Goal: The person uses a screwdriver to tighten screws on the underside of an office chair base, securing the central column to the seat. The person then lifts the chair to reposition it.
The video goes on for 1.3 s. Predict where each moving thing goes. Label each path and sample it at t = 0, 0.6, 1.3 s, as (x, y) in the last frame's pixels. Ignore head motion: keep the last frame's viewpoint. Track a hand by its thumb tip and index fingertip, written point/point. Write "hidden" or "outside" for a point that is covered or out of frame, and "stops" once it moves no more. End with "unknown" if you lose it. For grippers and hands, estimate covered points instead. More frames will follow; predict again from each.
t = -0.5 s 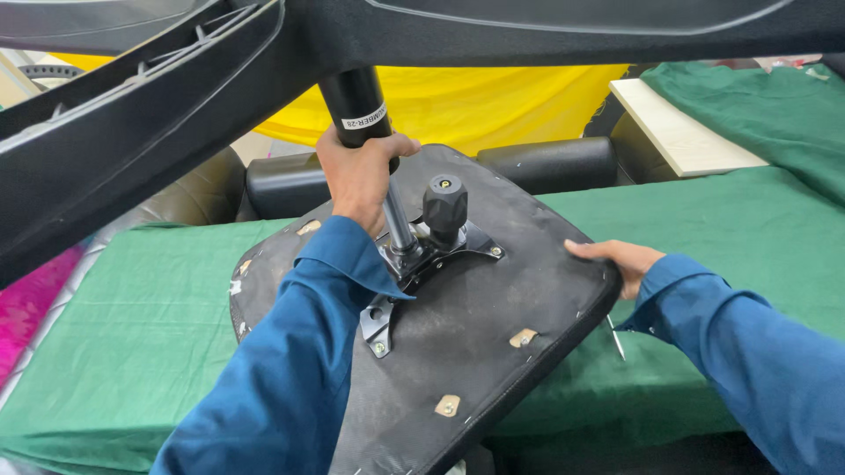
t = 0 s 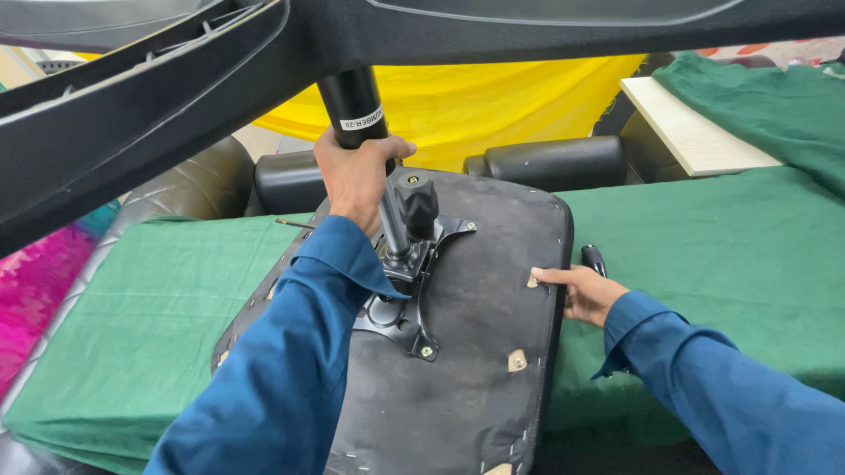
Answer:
right hand: (539, 269)/(534, 272) (523, 254)/(543, 238) (521, 257)/(543, 235)

